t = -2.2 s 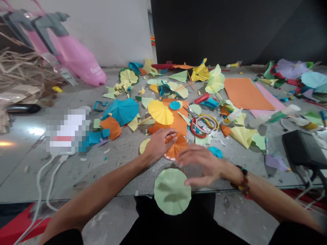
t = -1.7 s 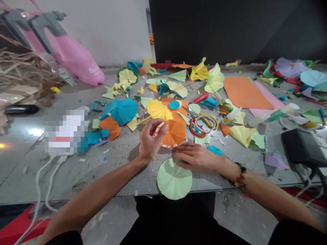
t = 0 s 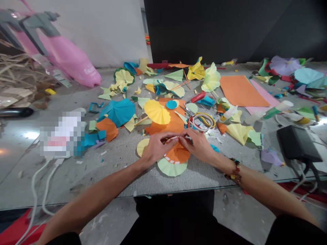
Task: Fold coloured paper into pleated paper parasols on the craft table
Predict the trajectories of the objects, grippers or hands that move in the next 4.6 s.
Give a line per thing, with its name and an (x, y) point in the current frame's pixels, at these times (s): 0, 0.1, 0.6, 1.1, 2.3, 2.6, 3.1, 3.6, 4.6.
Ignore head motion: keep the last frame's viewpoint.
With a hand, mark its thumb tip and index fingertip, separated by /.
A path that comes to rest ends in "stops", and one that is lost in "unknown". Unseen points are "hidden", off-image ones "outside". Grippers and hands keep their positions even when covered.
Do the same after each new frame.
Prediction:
orange pleated paper circle with white tape tabs: (177, 150) (177, 150) (177, 149) (175, 145) (173, 145) (174, 146) (174, 146) (174, 147) (171, 151)
thin white tape roll: (201, 122) (201, 122) (201, 122) (201, 122) (197, 124) (184, 133) (186, 129) (188, 138) (188, 138)
left hand: (178, 140)/(179, 136) (178, 140)/(179, 136) (176, 139)/(179, 136) (175, 134)/(175, 130) (171, 134)/(174, 128) (176, 138)/(178, 135) (176, 138)/(176, 137) (177, 142)/(180, 141) (175, 144)/(183, 145)
right hand: (181, 137)/(181, 139) (181, 137)/(181, 139) (181, 138)/(180, 140) (181, 137)/(181, 127) (195, 129)/(191, 124) (188, 141)/(182, 138) (189, 140)/(181, 138) (186, 139)/(182, 139) (186, 143)/(183, 143)

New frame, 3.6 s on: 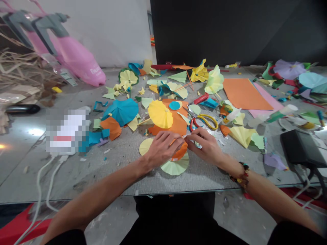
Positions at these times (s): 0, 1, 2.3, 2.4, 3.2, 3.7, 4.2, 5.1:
thin white tape roll: (191, 139) (191, 139) (199, 125) stops
left hand: (180, 143)/(183, 141) (178, 145)/(186, 145) (180, 141)/(187, 133) (181, 142)/(188, 134) (175, 144)/(175, 135) (178, 140)/(176, 141) (179, 139)/(176, 135) (181, 141)/(182, 140)
right hand: (189, 140)/(185, 140) (189, 144)/(186, 143) (190, 136)/(186, 133) (189, 139)/(185, 136) (186, 139)/(187, 138) (183, 143)/(185, 140) (185, 138)/(186, 137) (184, 140)/(184, 142)

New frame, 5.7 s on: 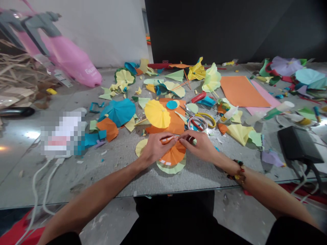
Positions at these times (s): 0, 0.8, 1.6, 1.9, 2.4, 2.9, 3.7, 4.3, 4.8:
orange pleated paper circle with white tape tabs: (173, 151) (174, 151) (169, 143) stops
thin white tape roll: (197, 124) (197, 124) (186, 132) (185, 133) (188, 137) (191, 139) (202, 121) (198, 123) (198, 122)
left hand: (178, 140)/(178, 139) (178, 139)/(178, 138) (175, 136)/(178, 131) (178, 139)/(178, 138) (178, 143)/(180, 141) (178, 146)/(183, 144) (174, 152)/(180, 152) (165, 131)/(165, 130) (168, 133)/(171, 129)
right hand: (180, 140)/(179, 140) (180, 141)/(181, 132) (188, 137)/(185, 136) (186, 139)/(182, 139) (185, 141)/(182, 141) (187, 143)/(185, 144) (207, 121)/(205, 122) (195, 125)/(192, 122) (193, 127)/(192, 118)

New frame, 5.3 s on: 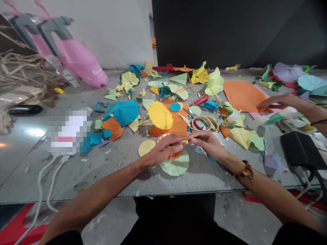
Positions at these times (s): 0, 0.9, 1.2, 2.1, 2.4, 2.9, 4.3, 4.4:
orange pleated paper circle with white tape tabs: (171, 146) (173, 146) (174, 147) (178, 150) (178, 150) (176, 143) (173, 145) (172, 144)
left hand: (182, 145)/(192, 139) (176, 143)/(174, 136) (178, 141)/(174, 136) (182, 140)/(180, 140) (182, 141)/(180, 141) (177, 134)/(175, 135) (174, 133)/(175, 133) (174, 134)/(174, 133)
right hand: (191, 141)/(188, 140) (184, 145)/(184, 139) (186, 141)/(184, 141) (183, 139)/(183, 142) (183, 140)/(182, 142) (184, 139)/(186, 137) (196, 132)/(194, 126) (195, 131)/(193, 128)

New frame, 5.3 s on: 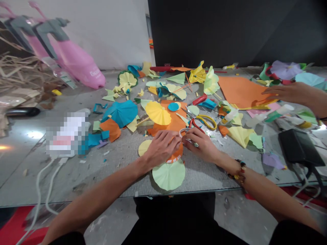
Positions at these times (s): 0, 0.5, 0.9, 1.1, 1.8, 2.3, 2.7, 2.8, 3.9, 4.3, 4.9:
thin white tape roll: (188, 135) (204, 124) (199, 126) stops
left hand: (179, 143)/(181, 140) (178, 142)/(180, 139) (171, 132)/(176, 131) (175, 138)/(181, 134) (173, 138)/(174, 130) (177, 140)/(175, 135) (179, 143)/(179, 137) (179, 143)/(180, 139) (180, 144)/(180, 136) (177, 139)/(173, 134) (176, 136)/(171, 132)
right hand: (185, 141)/(182, 142) (201, 124)/(197, 123) (190, 132)/(189, 129) (189, 134)/(189, 121) (190, 136)/(190, 138) (183, 141)/(183, 143) (181, 143)/(183, 145) (182, 144)/(183, 145) (182, 144)/(183, 145) (182, 143)/(180, 142) (183, 140)/(183, 135)

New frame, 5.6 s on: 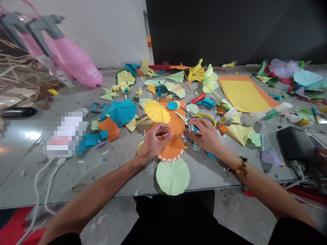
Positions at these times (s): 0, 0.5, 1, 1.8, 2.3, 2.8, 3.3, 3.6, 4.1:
thin white tape roll: (197, 125) (192, 128) (185, 133) (200, 123) (197, 124) (192, 126) stops
left hand: (173, 134)/(170, 130) (176, 137)/(174, 128) (180, 141)/(179, 140) (181, 149)/(185, 148) (176, 138)/(178, 134) (178, 140)/(182, 136) (178, 141)/(182, 140) (177, 142)/(182, 128) (175, 140)/(178, 125)
right hand: (190, 132)/(187, 126) (190, 132)/(187, 130) (184, 140)/(182, 140) (201, 123)/(197, 122) (190, 130)/(191, 118) (190, 130)/(187, 122) (185, 141)/(185, 140) (195, 132)/(195, 133) (181, 141)/(184, 129)

